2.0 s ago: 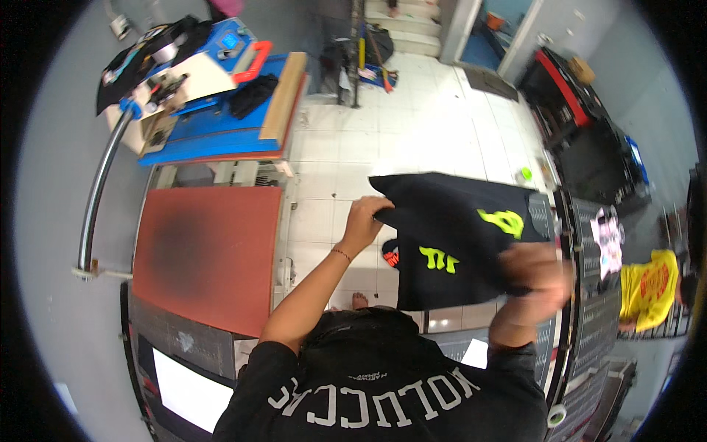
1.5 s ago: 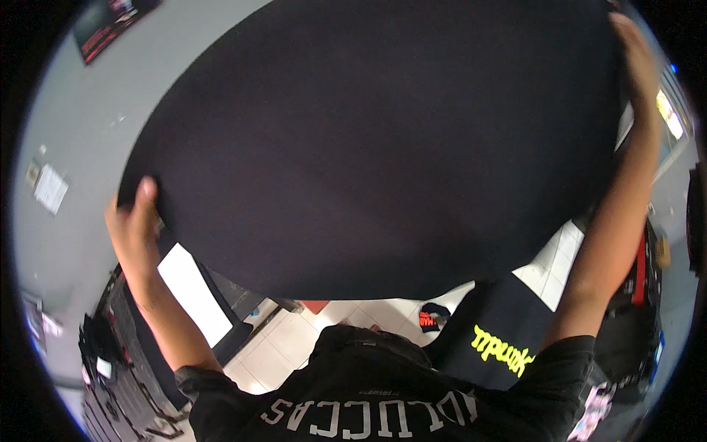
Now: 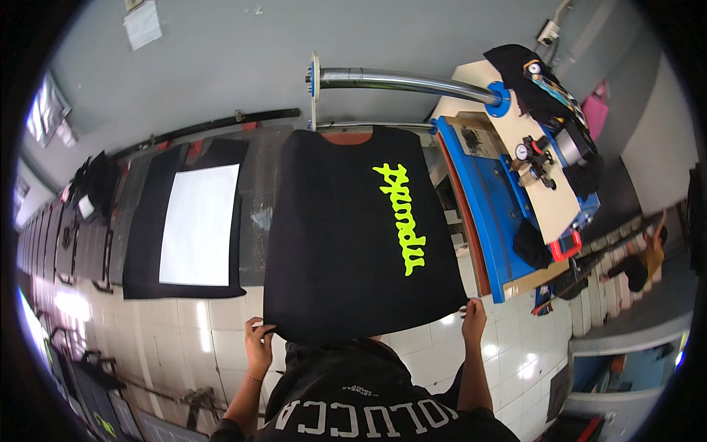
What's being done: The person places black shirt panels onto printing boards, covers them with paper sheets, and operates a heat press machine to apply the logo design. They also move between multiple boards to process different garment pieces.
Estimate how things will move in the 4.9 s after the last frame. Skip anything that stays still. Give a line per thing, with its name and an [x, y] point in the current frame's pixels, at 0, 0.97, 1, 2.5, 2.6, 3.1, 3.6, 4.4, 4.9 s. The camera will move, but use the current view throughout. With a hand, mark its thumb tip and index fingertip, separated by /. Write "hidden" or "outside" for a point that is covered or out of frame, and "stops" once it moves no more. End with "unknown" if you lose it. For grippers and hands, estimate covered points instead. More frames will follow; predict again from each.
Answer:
black shirt panel with neon yellow logo: [359, 230] [416, 242] stops
white paper sheet: hidden outside outside [384, 254] [381, 249] [371, 250] [395, 247] hidden hidden
blue and cream heat press head with red handle: [528, 193] [528, 193] [528, 193] [528, 193] [528, 193] [525, 199] [520, 203] [519, 208] [519, 195]
left hand: [269, 334]/[273, 327] [222, 437]/outside [220, 437]/outside [356, 336]/[370, 324] [345, 328]/[356, 316] [337, 327]/[343, 316] [369, 332]/[374, 321] [410, 287]/[407, 280] [384, 328]/[381, 323]
right hand: [470, 302]/[467, 302] [327, 325]/[327, 319] [325, 327]/[325, 320] [398, 314]/[393, 312] [392, 311]/[386, 311] [546, 276]/[561, 269] [536, 279]/[552, 277] [577, 270]/[590, 247] [574, 268]/[584, 247]

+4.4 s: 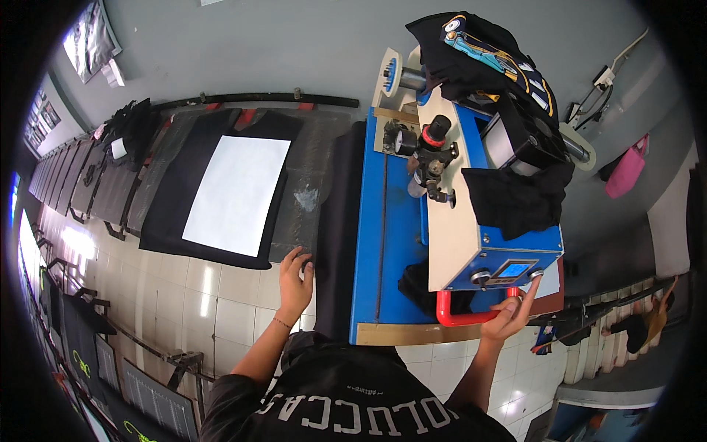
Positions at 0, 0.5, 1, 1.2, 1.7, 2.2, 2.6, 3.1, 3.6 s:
white paper sheet: [236, 194] [236, 194] [236, 194] [235, 196] [230, 179] [284, 151] [309, 81] [171, 139] [170, 401]
blue and cream heat press head with red handle: [455, 210] [441, 196] stops
left hand: [309, 265]/[309, 257] [283, 300]/[283, 295] [208, 246]/[205, 245] [204, 244]/[204, 246] [216, 245]/[211, 234] [236, 261]/[234, 243] [234, 260]/[230, 242] [166, 204]/[171, 200] outside
right hand: [512, 302]/[542, 276] [513, 299]/[534, 275] [375, 352]/[372, 338] [260, 287]/[262, 274] [223, 236]/[228, 234] [301, 114]/[306, 115] [304, 18]/[311, 18] [163, 218]/[164, 212] [214, 314]/[217, 310]

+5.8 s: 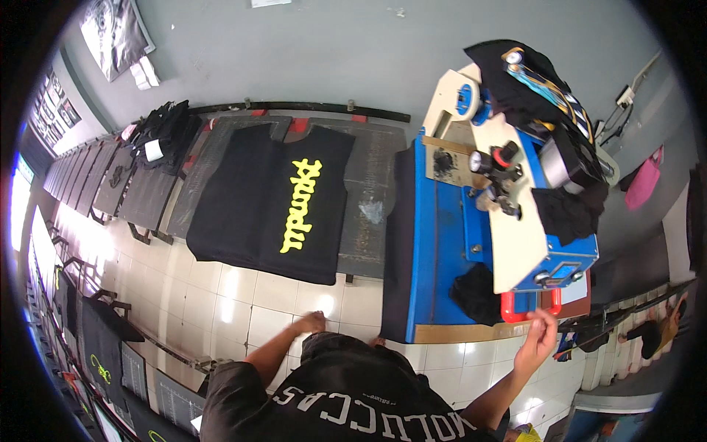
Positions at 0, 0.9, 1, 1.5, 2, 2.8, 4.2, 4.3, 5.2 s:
blue and cream heat press head with red handle: [503, 215] [503, 215] [503, 215] [503, 215] [503, 215] [503, 215] [497, 225] [498, 227] [548, 230]
left hand: [321, 324]/[321, 319] [410, 377]/[411, 376] [403, 372]/[405, 370] [379, 322]/[383, 318] [376, 320]/[380, 318] [374, 319]/[378, 317] [370, 319]/[375, 320] [367, 320]/[373, 321] [374, 321]/[380, 322]
right hand: [530, 319]/[528, 311] [535, 297]/[527, 303] [536, 298]/[526, 303] [537, 302]/[527, 300] [537, 301]/[528, 301] [536, 301]/[528, 300] [536, 304]/[526, 302] [535, 306]/[526, 303] [579, 295]/[571, 295]

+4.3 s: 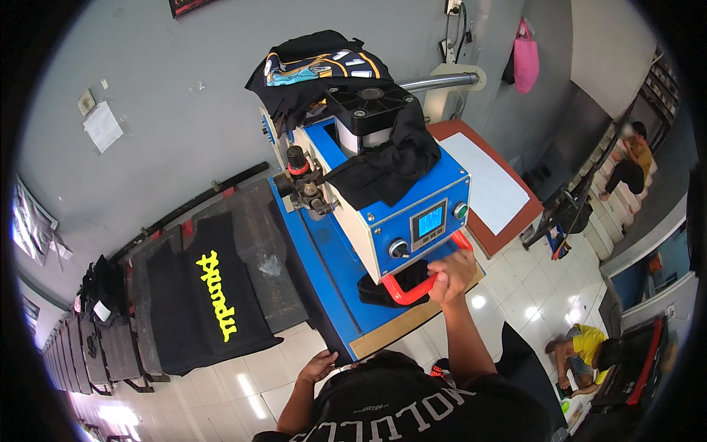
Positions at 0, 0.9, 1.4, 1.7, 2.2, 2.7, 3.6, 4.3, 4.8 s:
black shirt panel with neon yellow logo: [303, 278] [303, 278] [303, 278] [303, 278] [356, 256] [277, 301] [110, 257] [162, 324] [160, 327]
white paper sheet: hidden [385, 234] [385, 234] [385, 234] [382, 235] [345, 243] [102, 213] [182, 308] [179, 314]
blue and cream heat press head with red handle: [359, 219] [425, 182] [478, 149] [488, 147] [454, 135] stops
left hand: [334, 354]/[340, 351] [333, 353]/[341, 350] [326, 352]/[332, 349] [312, 354]/[318, 348] [301, 354]/[307, 345] [192, 353]/[193, 330] [60, 309]/[63, 302] [154, 375]/[160, 377] [158, 383]/[164, 383]
right hand: [440, 269]/[433, 269] [500, 220]/[494, 224] [513, 197]/[521, 188] [521, 189]/[533, 176] [473, 273]/[470, 283] [499, 176]/[483, 161] [122, 211]/[124, 208] [255, 352]/[259, 353] [259, 359]/[265, 362]

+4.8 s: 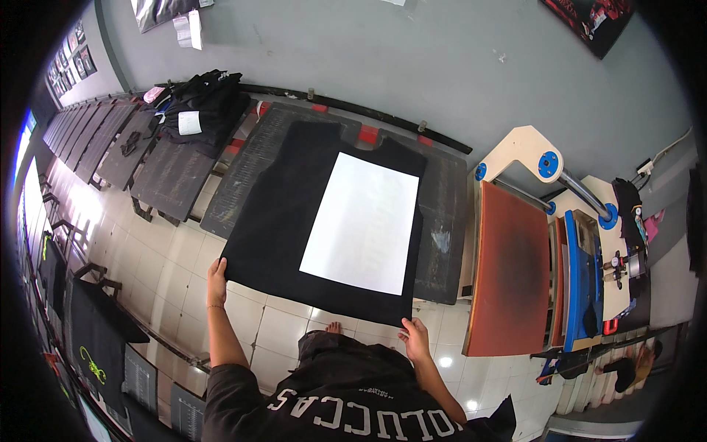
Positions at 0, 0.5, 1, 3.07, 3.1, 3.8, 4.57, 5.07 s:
black shirt panel with neon yellow logo: [328, 221] [332, 215] [342, 225] [497, 325] stops
black shirt panel with neon yellow logo: [497, 420] [497, 420] [497, 420] outside outside outside outside [559, 299]
white paper sheet: [361, 223] [358, 225] [362, 229] [411, 273] stops
left hand: [223, 258]/[231, 261] [231, 252]/[234, 254] [229, 270]/[234, 269] [437, 412]/[442, 410] [440, 413]/[445, 411] [463, 426]/[465, 426] [483, 413]/[490, 416] [572, 221]/[555, 188]
right hand: [404, 319]/[408, 324] [392, 310]/[398, 307] [381, 317]/[380, 323] [432, 423]/[443, 426] [434, 423]/[443, 425] [460, 432]/[457, 432] outside unknown

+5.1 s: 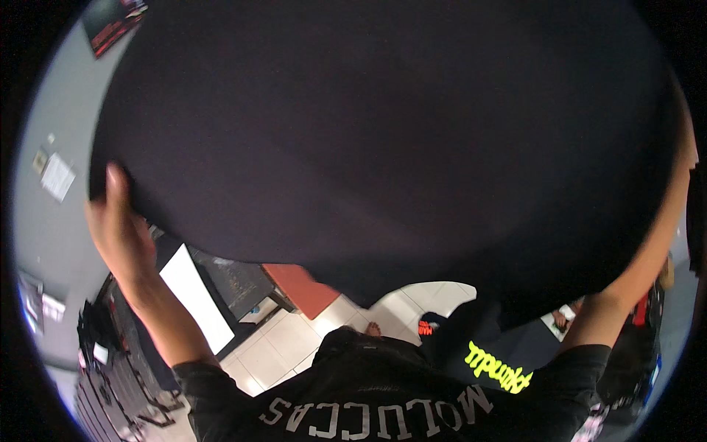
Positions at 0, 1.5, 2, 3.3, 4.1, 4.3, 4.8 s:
black shirt panel with neon yellow logo: [381, 144] [292, 229] [297, 237] stops
white paper sheet: hidden outside outside [298, 228] [302, 221] stops
left hand: [134, 160]/[141, 147] [269, 352]/[266, 345] [281, 384]/[260, 383] [300, 290]/[319, 277] [297, 289]/[311, 267] [303, 286]/[319, 262] [373, 248]/[374, 210]

